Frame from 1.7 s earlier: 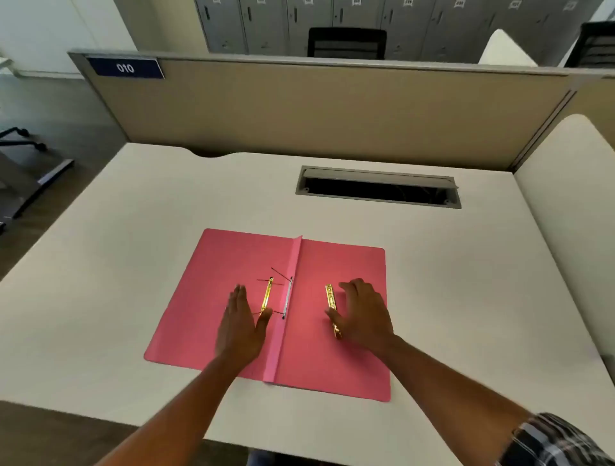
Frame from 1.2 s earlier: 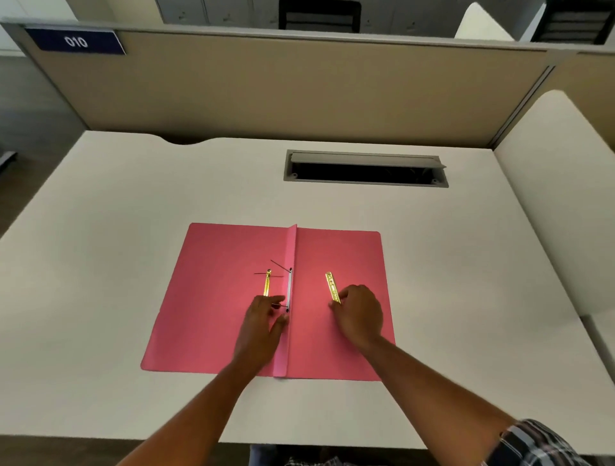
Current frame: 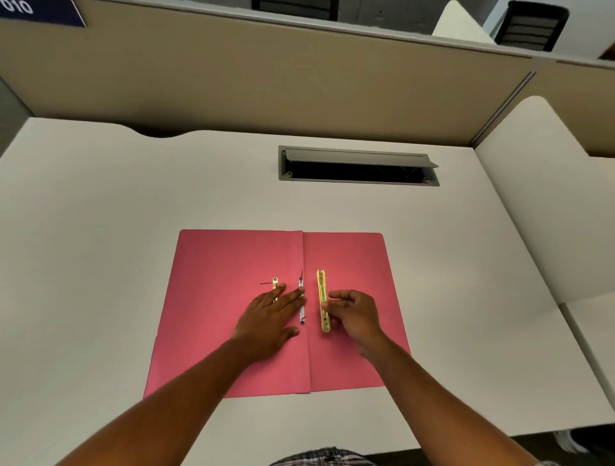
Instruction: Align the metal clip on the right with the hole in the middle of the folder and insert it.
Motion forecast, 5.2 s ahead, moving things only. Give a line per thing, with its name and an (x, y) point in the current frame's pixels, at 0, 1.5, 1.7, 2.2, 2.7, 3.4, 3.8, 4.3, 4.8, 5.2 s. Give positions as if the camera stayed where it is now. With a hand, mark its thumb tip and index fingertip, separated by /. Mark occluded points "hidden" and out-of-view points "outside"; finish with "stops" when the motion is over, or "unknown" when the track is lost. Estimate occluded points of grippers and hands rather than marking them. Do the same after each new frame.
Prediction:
gold metal clip bar: (324, 301) (304, 294) (303, 294) (302, 294) (303, 293) (303, 299) (303, 301) (300, 306) stops
left hand: (299, 326)/(303, 292) (303, 312)/(306, 294) (303, 320)/(308, 306) (298, 318)/(307, 310) (302, 318)/(312, 309) (304, 324)/(311, 318) (304, 323)/(308, 317) (288, 313)/(288, 297) (294, 323)/(300, 302) (292, 325)/(299, 309)
right hand: (323, 307)/(329, 297) (303, 298)/(305, 296) (304, 298)/(305, 296) (303, 298)/(304, 296) (302, 298)/(304, 295) (303, 303)/(305, 298) (304, 305)/(307, 300) (301, 310)/(308, 301) (302, 322)/(305, 313) (303, 328)/(304, 318)

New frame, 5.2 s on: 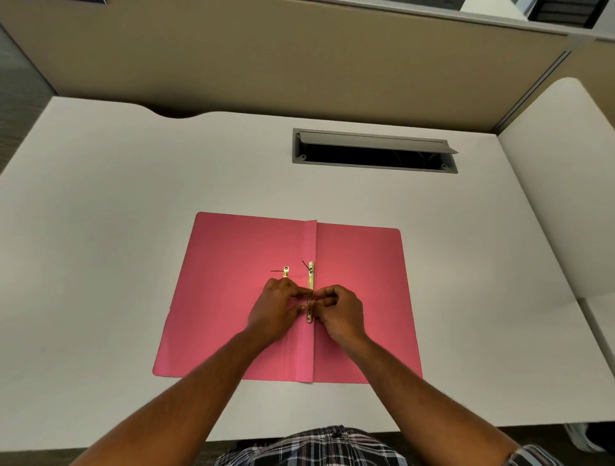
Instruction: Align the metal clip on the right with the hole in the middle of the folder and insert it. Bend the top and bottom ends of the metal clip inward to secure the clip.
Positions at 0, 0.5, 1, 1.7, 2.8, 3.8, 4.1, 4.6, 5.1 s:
left hand: (301, 305)/(308, 290) (307, 314)/(311, 280) (307, 311)/(311, 284) (311, 314)/(311, 285) (307, 315)/(311, 283) (305, 316)/(309, 283) (307, 315)/(311, 282) stops
right hand: (312, 308)/(314, 298) (312, 310)/(313, 295) (314, 290)/(311, 277) (315, 296)/(319, 287) (316, 267)/(316, 265) (316, 263)/(317, 259) (325, 262)/(328, 248) (306, 305)/(311, 305) (316, 319)/(314, 318)

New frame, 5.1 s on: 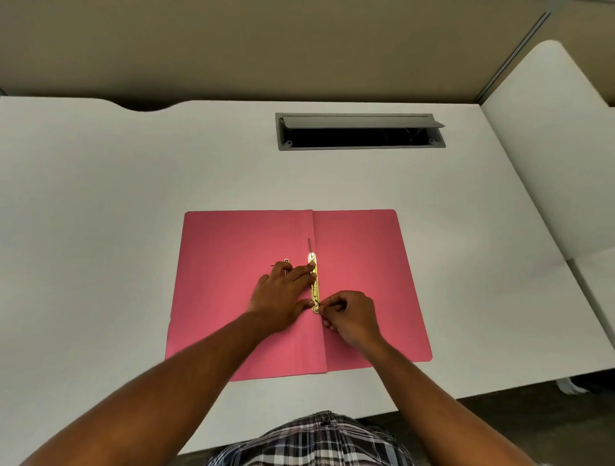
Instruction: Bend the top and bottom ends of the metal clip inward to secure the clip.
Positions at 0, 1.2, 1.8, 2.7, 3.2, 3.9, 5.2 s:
left hand: (313, 303)/(313, 275) (320, 300)/(314, 274) (321, 300)/(314, 277) (310, 298)/(312, 273) (315, 302)/(314, 273) (306, 274)/(304, 250) (299, 266)/(296, 244)
right hand: (322, 309)/(321, 308) (326, 314)/(321, 313) (322, 319)/(319, 317) (327, 300)/(324, 298) (318, 304)/(322, 301) (319, 294)/(323, 297) (327, 291)/(328, 291)

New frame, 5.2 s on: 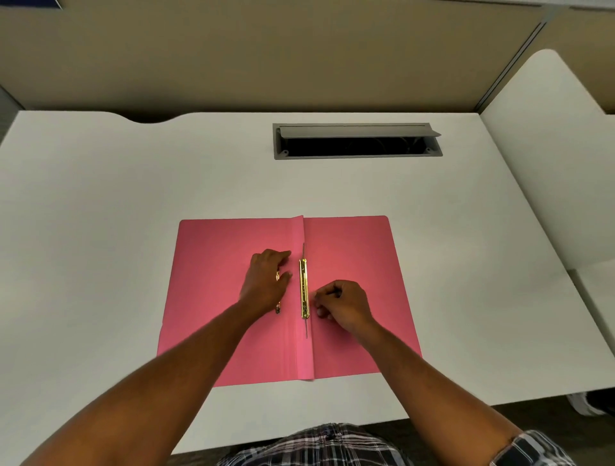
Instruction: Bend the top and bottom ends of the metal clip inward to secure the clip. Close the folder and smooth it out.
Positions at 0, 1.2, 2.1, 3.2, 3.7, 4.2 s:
pink paper folder: (298, 292) (300, 291) (339, 294) (361, 284) (354, 284) (319, 273)
left hand: (288, 272)/(287, 251) (192, 290)/(174, 294) (306, 279)/(321, 284) (331, 302)/(295, 278) (309, 284)/(299, 280) (272, 274)/(264, 269)
right hand: (315, 298)/(316, 298) (316, 300)/(308, 277) (348, 297)/(341, 268) (401, 294)/(409, 277) (398, 285)/(404, 273) (366, 269)/(362, 267)

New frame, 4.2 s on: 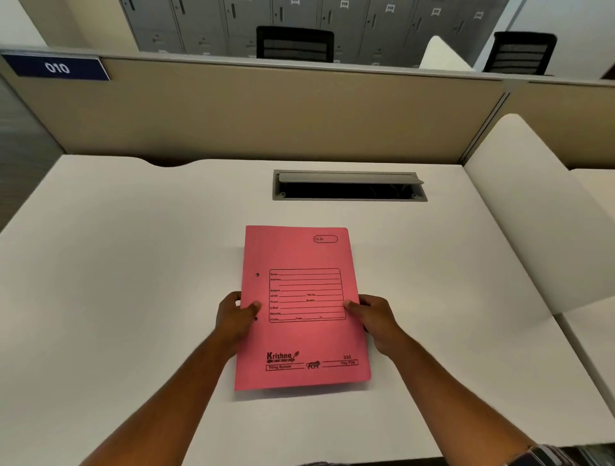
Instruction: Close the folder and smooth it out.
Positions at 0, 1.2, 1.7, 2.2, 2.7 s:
pink paper folder: (301, 303) (231, 213) (228, 201) stops
left hand: (257, 302)/(251, 297) (187, 221)/(192, 208) (196, 213)/(189, 198) (201, 218)/(189, 199) (201, 217)/(188, 194)
right hand: (346, 302)/(344, 300) (274, 219)/(282, 206) (261, 206)/(266, 197) (250, 206)/(258, 198) (251, 208)/(261, 197)

